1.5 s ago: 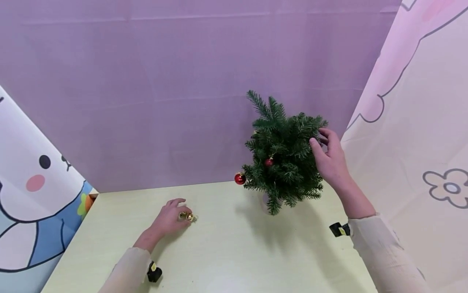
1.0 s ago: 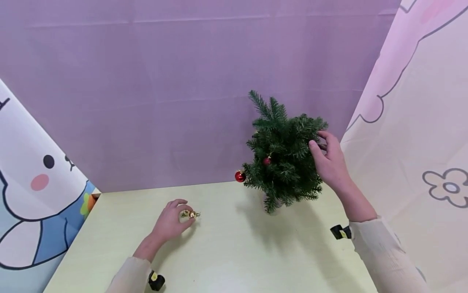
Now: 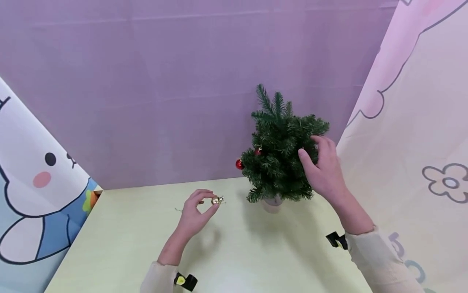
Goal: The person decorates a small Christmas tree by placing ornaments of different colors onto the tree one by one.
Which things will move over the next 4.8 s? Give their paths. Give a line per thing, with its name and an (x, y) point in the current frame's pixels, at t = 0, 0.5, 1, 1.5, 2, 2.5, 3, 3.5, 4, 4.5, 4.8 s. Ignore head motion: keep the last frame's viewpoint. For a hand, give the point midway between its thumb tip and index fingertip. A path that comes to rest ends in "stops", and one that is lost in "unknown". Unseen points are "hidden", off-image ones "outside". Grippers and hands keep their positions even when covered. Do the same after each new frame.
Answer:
small gold ball ornament: (215, 200) (231, 203) (239, 205) (246, 204) (252, 205) (253, 208) (251, 211) (263, 216) (262, 207) stops
left hand: (216, 202) (233, 204) (241, 206) (248, 204) (254, 205) (256, 209) (254, 211) (263, 207) (261, 201) (260, 194) (259, 197)
right hand: (305, 142) (306, 144) (307, 148) (307, 153) (274, 201) (263, 204) (267, 209) (265, 205) (270, 199) stops

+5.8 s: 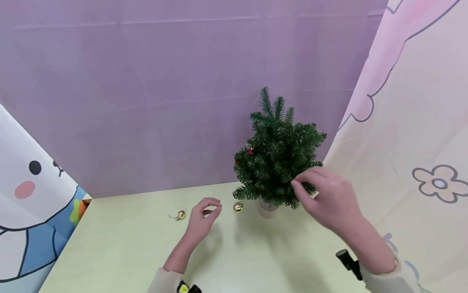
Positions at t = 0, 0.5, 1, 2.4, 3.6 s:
left hand: (219, 208) (175, 218) (159, 220) (182, 213) (179, 213)
right hand: (292, 183) (327, 131) (324, 126) (317, 129) (316, 130)

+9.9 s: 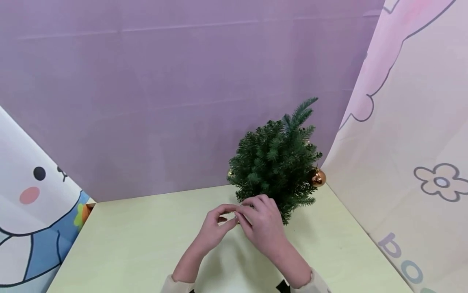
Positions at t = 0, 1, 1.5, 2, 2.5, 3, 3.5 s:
small gold ball ornament: (238, 221) (241, 217) (242, 209) (243, 209) (244, 214) stops
left hand: (237, 214) (239, 207) (241, 201) stops
right hand: (235, 213) (247, 206) (248, 202) stops

